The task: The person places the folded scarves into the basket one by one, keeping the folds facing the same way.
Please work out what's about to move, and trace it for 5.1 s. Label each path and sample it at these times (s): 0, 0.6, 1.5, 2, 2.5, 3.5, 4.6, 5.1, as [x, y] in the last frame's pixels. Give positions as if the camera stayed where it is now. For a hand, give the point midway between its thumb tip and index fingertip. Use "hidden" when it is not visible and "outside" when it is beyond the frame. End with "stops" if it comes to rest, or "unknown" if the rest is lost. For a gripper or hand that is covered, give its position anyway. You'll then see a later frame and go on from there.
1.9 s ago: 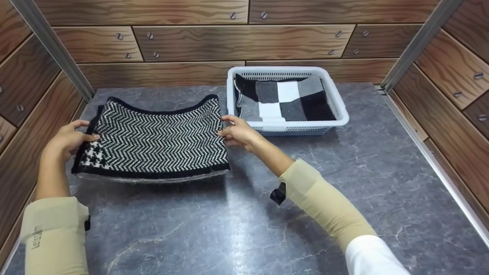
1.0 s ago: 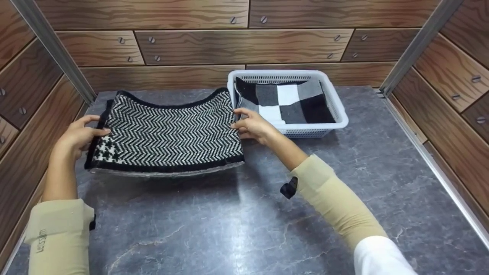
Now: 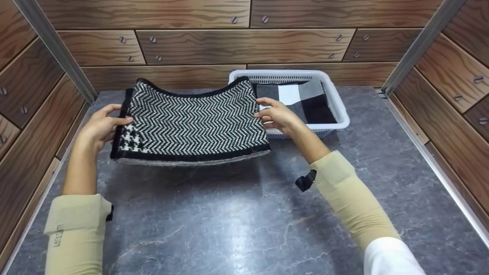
black and white herringbone folded scarf: [193, 127] [194, 127] [210, 126] [210, 126] [220, 123] [221, 122] [232, 118] [232, 118]
left hand: [142, 119] [142, 119] [159, 118] [159, 119] [168, 116] [169, 115] [179, 111] [178, 111]
right hand: [262, 113] [262, 114] [276, 115] [277, 115] [286, 113] [285, 114] [295, 107] [296, 107]

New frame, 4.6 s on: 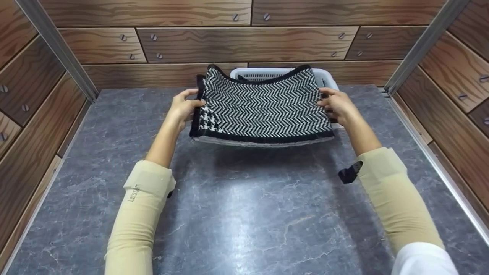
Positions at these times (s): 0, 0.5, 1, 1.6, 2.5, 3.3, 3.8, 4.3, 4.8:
black and white herringbone folded scarf: [262, 111] [263, 111] [262, 110] [269, 108] [274, 106] stops
left hand: [212, 102] [211, 103] [211, 103] [218, 102] [224, 100] [223, 100] [222, 100] [223, 100] [224, 97]
right hand: [324, 102] [324, 101] [324, 102] [329, 100] [333, 98] stops

